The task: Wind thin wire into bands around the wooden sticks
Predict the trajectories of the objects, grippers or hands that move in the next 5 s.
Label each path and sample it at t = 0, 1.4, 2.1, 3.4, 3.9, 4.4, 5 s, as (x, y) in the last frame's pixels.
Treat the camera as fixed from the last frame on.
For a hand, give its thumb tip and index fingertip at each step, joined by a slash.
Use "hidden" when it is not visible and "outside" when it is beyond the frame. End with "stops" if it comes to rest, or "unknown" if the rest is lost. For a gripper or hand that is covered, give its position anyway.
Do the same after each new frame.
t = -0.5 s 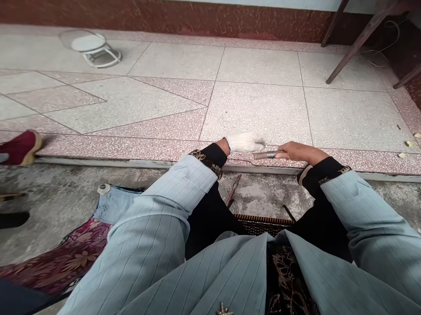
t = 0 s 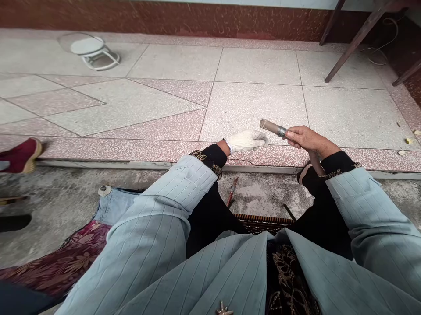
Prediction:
crooked wooden stick with wire band: (292, 137) (290, 137) (283, 158) (285, 154) (296, 126) (282, 154) (292, 132)
thin silver wire: (281, 132) (279, 133) (272, 160) (272, 155) (288, 114) (269, 155) (280, 125)
slim reddish-brown stick: (232, 192) (237, 189) (236, 189) (238, 187) (246, 186) (281, 194) (281, 194)
left hand: (264, 146)/(265, 147) (274, 155)/(273, 157) (267, 155)/(264, 157) (266, 151)/(265, 152) (270, 140)/(269, 143) (261, 137)/(263, 139) (272, 145)/(271, 146)
right hand: (283, 134)/(292, 142) (282, 136)/(289, 141) (277, 161)/(282, 161) (277, 157)/(284, 157) (288, 115)/(288, 126) (276, 157)/(283, 161) (281, 128)/(286, 135)

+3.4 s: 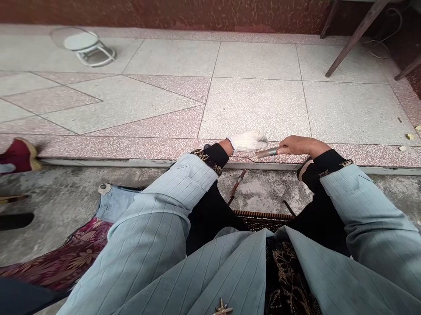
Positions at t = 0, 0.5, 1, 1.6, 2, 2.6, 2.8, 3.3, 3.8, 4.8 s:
crooked wooden stick with wire band: (284, 151) (295, 122) (282, 151) (291, 128) (288, 136) (288, 127) (290, 126) (269, 132) (278, 127) (278, 127)
thin silver wire: (272, 151) (287, 109) (269, 152) (279, 121) (276, 133) (275, 121) (280, 115) (259, 133) (265, 121) (266, 121)
slim reddish-brown stick: (237, 185) (245, 183) (280, 191) stops
left hand: (265, 148)/(264, 149) (269, 137)/(269, 140) (260, 133)/(262, 135) (271, 141)/(270, 143) (260, 133)/(262, 135) (270, 136)/(270, 139) (265, 135)/(265, 138) (248, 135)/(249, 139) (251, 137)/(251, 139) (261, 139)/(261, 141)
right hand: (276, 153)/(283, 154) (287, 110)/(287, 122) (275, 154)/(282, 158) (281, 124)/(285, 131) (278, 136)/(285, 143) (277, 124)/(282, 130) (280, 116)/(280, 127) (264, 135)/(271, 137) (267, 122)/(273, 132) (267, 123)/(274, 133)

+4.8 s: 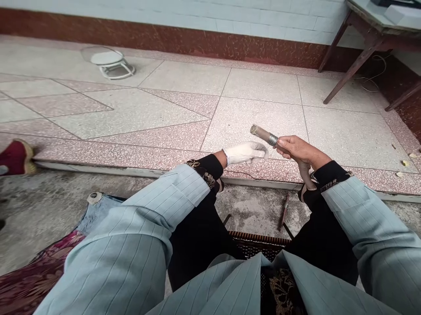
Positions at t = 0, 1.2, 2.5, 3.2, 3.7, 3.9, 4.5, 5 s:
crooked wooden stick with wire band: (284, 148) (288, 152) (297, 153) (289, 158) (288, 158) (290, 166) (294, 165) (293, 169)
thin silver wire: (273, 141) (277, 147) (288, 147) (280, 159) (278, 154) (276, 155) (278, 152) (279, 151)
right hand: (274, 143)/(280, 153) (280, 147)/(284, 156) (290, 148)/(289, 157) (284, 161)/(289, 163) (279, 159)/(276, 152) (277, 162)/(270, 146) (279, 157)/(270, 149) (275, 153)/(273, 154)

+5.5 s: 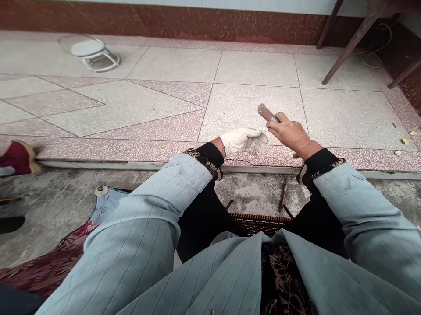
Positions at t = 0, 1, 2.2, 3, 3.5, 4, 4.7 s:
crooked wooden stick with wire band: (282, 129) (282, 127) (290, 149) (287, 149) (286, 153) (288, 148) (287, 142)
thin silver wire: (274, 121) (276, 119) (273, 132) (274, 129) (271, 131) (272, 133) (274, 128)
left hand: (262, 134)/(267, 142) (271, 135)/(269, 140) (265, 137)/(270, 139) (266, 136)/(268, 138) (258, 132)/(259, 130) (266, 139)/(267, 143) (268, 140)/(265, 142)
right hand: (269, 130)/(268, 127) (269, 129)/(267, 126) (271, 131)/(272, 135) (272, 128)/(272, 130) (269, 133)/(270, 135) (269, 136)/(270, 139) (271, 140)/(274, 137)

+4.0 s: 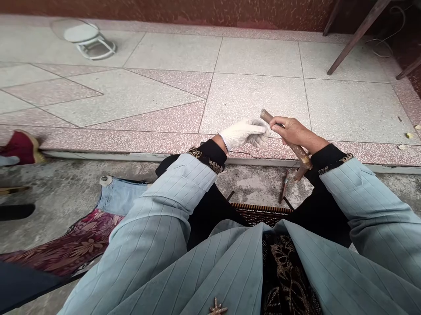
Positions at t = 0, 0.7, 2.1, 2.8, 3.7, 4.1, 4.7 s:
crooked wooden stick with wire band: (289, 140) (289, 133) (295, 130) (288, 144) (293, 154) (292, 124) (293, 118)
thin silver wire: (274, 124) (276, 118) (283, 119) (277, 145) (282, 158) (280, 121) (281, 103)
left hand: (268, 131)/(268, 134) (270, 131)/(267, 134) (264, 144)/(264, 146) (271, 148)/(271, 150) (267, 140)/(267, 143) (271, 134)/(270, 138) (269, 130)/(266, 137)
right hand: (271, 128)/(271, 130) (273, 132)/(276, 128) (288, 119)/(287, 128) (281, 148)/(290, 147) (287, 159)/(299, 159) (283, 124)/(288, 126) (285, 96)/(281, 114)

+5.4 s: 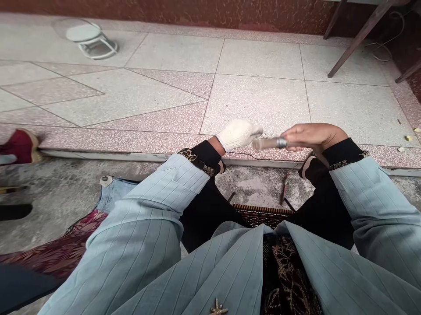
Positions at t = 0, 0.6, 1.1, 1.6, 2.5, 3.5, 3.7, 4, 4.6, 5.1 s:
crooked wooden stick with wire band: (291, 143) (292, 124) (294, 124) (292, 151) (292, 112) (290, 113) (290, 114) (292, 115) (288, 118) (288, 118)
thin silver wire: (281, 143) (279, 119) (284, 108) (282, 154) (281, 94) (284, 91) (282, 91) (288, 91) (281, 96) (280, 97)
left hand: (260, 137)/(258, 137) (271, 138)/(271, 142) (271, 134)/(270, 139) (266, 148)/(265, 151) (264, 122)/(272, 110) (265, 120)/(269, 121) (265, 123)/(268, 122) (264, 127)/(266, 124) (263, 130)/(271, 118) (264, 118)/(269, 121)
right hand: (283, 140)/(288, 149) (280, 119)/(285, 126) (286, 105)/(276, 122) (284, 156)/(293, 156) (284, 92)/(277, 89) (289, 87)/(281, 92) (287, 87)/(280, 95) (291, 88)/(287, 98) (283, 94)/(276, 93) (283, 95)/(277, 95)

